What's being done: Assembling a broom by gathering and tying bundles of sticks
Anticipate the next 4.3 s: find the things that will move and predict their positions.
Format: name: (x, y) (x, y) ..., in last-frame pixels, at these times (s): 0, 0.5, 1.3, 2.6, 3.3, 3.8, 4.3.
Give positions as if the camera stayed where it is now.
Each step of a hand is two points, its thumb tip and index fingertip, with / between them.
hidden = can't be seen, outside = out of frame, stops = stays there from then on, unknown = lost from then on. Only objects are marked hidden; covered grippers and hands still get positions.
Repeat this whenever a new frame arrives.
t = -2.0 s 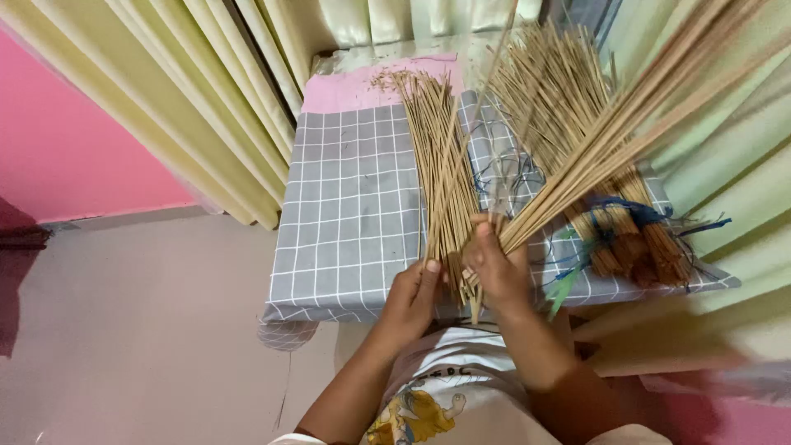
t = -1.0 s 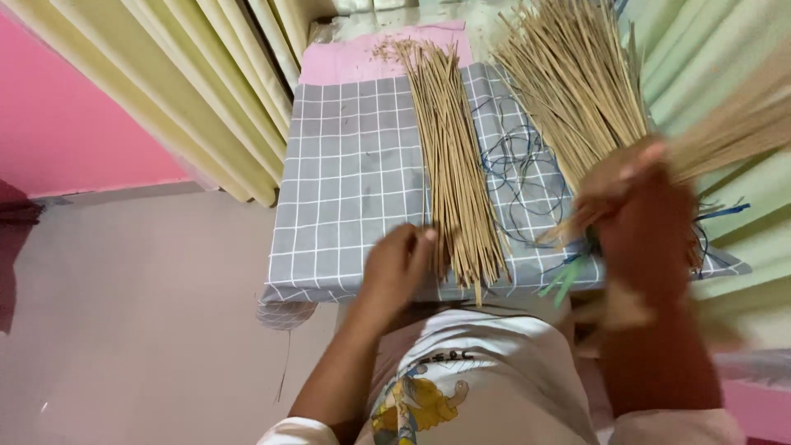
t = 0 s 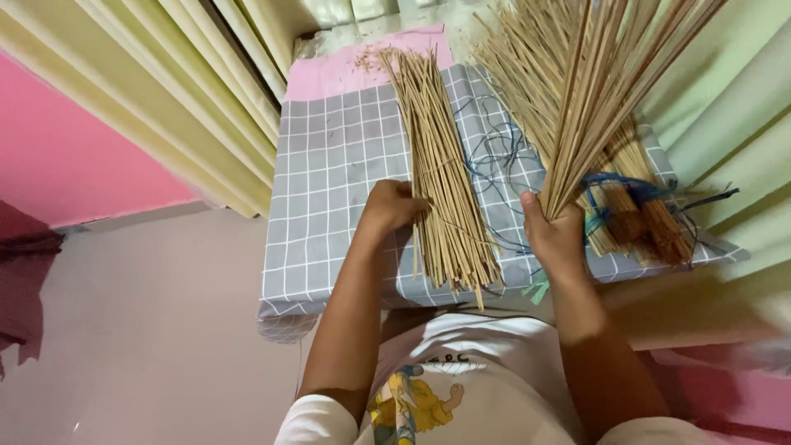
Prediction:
bundle of thin tan sticks: (599, 99) (647, 92) (549, 81) (548, 72) (564, 74) (694, 100) (581, 99)
a few thin tan sticks: (413, 167) (366, 149) (415, 131) (445, 132) (474, 144) hidden hidden
left hand: (429, 209)/(421, 206) (363, 181)/(381, 191) (413, 222)/(422, 242) (427, 236)/(434, 252) (426, 236)/(432, 266) (452, 283)/(440, 258) (429, 252)/(418, 247)
right hand: (529, 196)/(531, 230) (554, 188)/(542, 220) (449, 196)/(435, 202) (444, 195)/(443, 198) (455, 188)/(446, 189) (588, 140)/(582, 160) (524, 195)/(527, 211)

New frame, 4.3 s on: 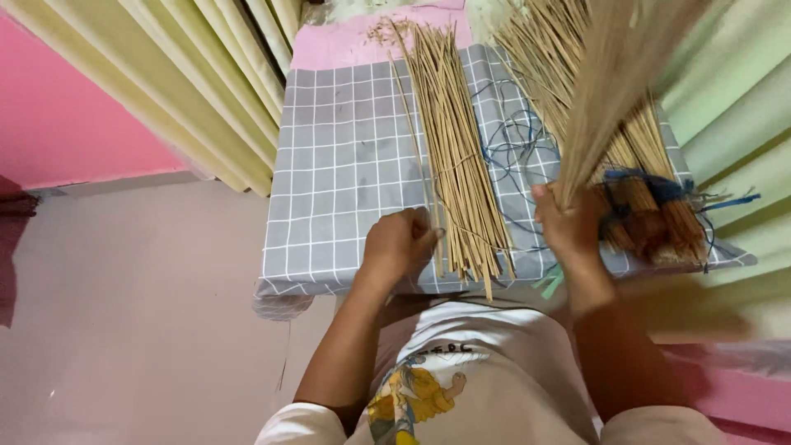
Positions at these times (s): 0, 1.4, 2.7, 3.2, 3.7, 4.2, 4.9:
bundle of thin tan sticks: (608, 87) (664, 63) (307, 82) (177, 128) (187, 255) (171, 147) (233, 106)
left hand: (437, 239)/(425, 233) (363, 202)/(368, 200) (378, 199)/(346, 170) (346, 183)/(348, 185) (290, 259)/(317, 267) (294, 189)/(294, 212) (356, 195)/(356, 216)
right hand: (537, 185)/(539, 202) (558, 119)/(553, 146) (387, 228)/(383, 217) (390, 244)/(380, 240) (391, 297)/(393, 248) (491, 288)/(491, 283) (518, 246)/(492, 274)

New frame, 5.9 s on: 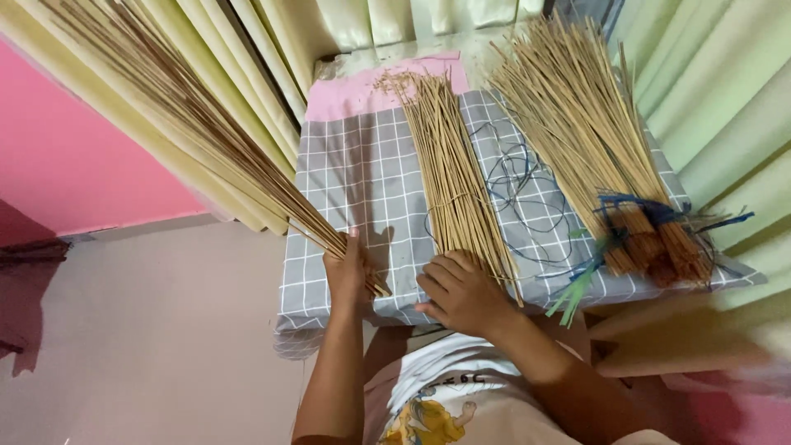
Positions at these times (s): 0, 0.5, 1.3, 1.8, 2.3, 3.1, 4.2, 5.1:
bundle of thin tan sticks: (241, 167) (234, 197) (297, 223) (260, 219) (246, 288) (266, 241) (259, 262) (265, 278)
left hand: (352, 231)/(353, 251) (374, 248)/(402, 242) (380, 241)/(406, 262) (395, 262)/(418, 229) (381, 290)/(385, 309) (396, 318)/(393, 292) (431, 301)/(419, 311) (362, 271)/(360, 267)
right hand: (413, 308)/(420, 279) (407, 298)/(420, 237) (500, 300)/(502, 246) (435, 302)/(427, 261) (441, 325)/(434, 304) (421, 350)/(433, 358) (441, 344)/(448, 350) (466, 271)/(471, 254)

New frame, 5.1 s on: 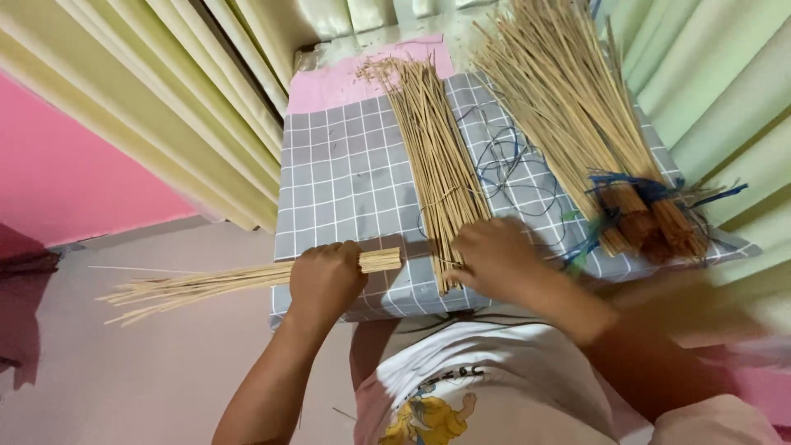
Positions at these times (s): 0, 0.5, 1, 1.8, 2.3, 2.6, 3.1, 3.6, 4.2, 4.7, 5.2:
bundle of thin tan sticks: (253, 278) (250, 278) (257, 220) (288, 231) (278, 220) (296, 229) (302, 254) (329, 271) (327, 256) (307, 254) (285, 238)
beige string: (450, 192) hidden hidden (366, 252) (339, 215) (360, 205) (390, 251) (434, 301) (420, 290) (419, 278) (394, 244)
left hand: (353, 267)/(351, 263) (349, 255)/(346, 255) (369, 181)/(364, 180) (361, 187)/(374, 197) (320, 151)/(347, 188) (371, 167)/(379, 214) (412, 210)/(402, 240) (448, 259)/(437, 267) (435, 250)/(426, 253) (435, 240)/(419, 246) (408, 203)/(393, 215)
right hand: (458, 263)/(462, 246) (631, 119)/(600, 114) (567, 144)/(546, 145) (574, 297)/(557, 282) (659, 330)/(660, 327) (652, 316)/(667, 312) (439, 313)/(419, 292) (470, 220)/(447, 231) (464, 228)/(448, 236) (454, 249)/(446, 253) (438, 328)/(440, 323)

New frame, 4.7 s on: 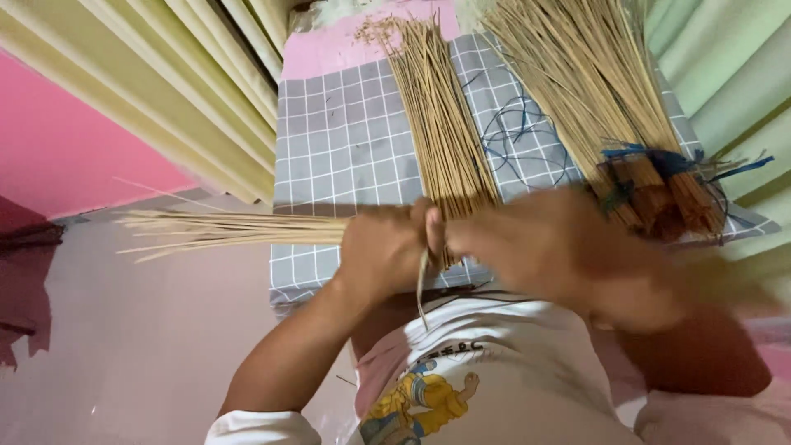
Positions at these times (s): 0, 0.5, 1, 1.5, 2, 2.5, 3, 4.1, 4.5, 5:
bundle of thin tan sticks: (309, 230) (286, 212) (298, 226) (311, 241) (295, 238) (270, 216) (312, 233) (288, 211) (286, 235) (327, 250)
beige string: (425, 257) (400, 222) (396, 246) (413, 260) (442, 268) (395, 200) (432, 266) (416, 219) (396, 220) (451, 263)
left hand: (443, 218)/(426, 225) (415, 178)/(400, 191) (414, 204)/(405, 219) (430, 212)/(421, 230) (460, 232)/(431, 247) (381, 160)/(378, 192) (423, 240)/(404, 252) (426, 182)/(409, 200) (381, 191)/(389, 219) (441, 243)/(425, 253)
right hand: (462, 228)/(454, 233) (443, 310)/(446, 304) (438, 292)/(435, 292) (462, 243)/(447, 241) (491, 236)/(474, 229) (427, 378)/(403, 356) (499, 135)/(476, 140) (453, 277)/(440, 271) (433, 261)/(435, 259) (466, 186)/(457, 187)

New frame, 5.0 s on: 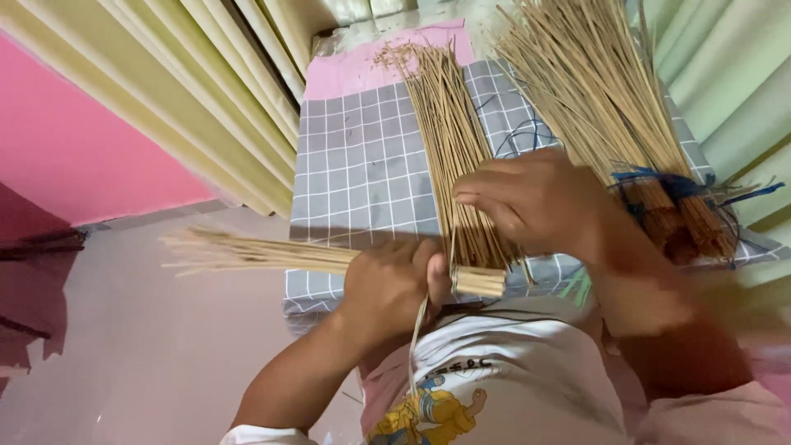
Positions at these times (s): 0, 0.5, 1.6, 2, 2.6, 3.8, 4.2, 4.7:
bundle of thin tan sticks: (331, 261) (286, 288) (411, 168) (419, 181) (425, 193) (421, 205) (415, 195) (413, 205)
beige string: (451, 274) (428, 286) (483, 258) (460, 257) (456, 275) (445, 295) (440, 280) (433, 279)
left hand: (441, 255)/(426, 264) (431, 252)/(413, 273) (495, 280)/(485, 244) (458, 261)/(458, 254) (433, 257)/(442, 257) (432, 283)/(449, 271) (430, 291)/(442, 262) (414, 274)/(419, 271)
right hand: (466, 199)/(457, 200) (454, 286)/(451, 284) (501, 277)/(486, 272) (484, 278)/(469, 241) (477, 262)/(500, 225) (450, 289)/(447, 281) (447, 294)/(438, 280) (475, 285)/(464, 281)

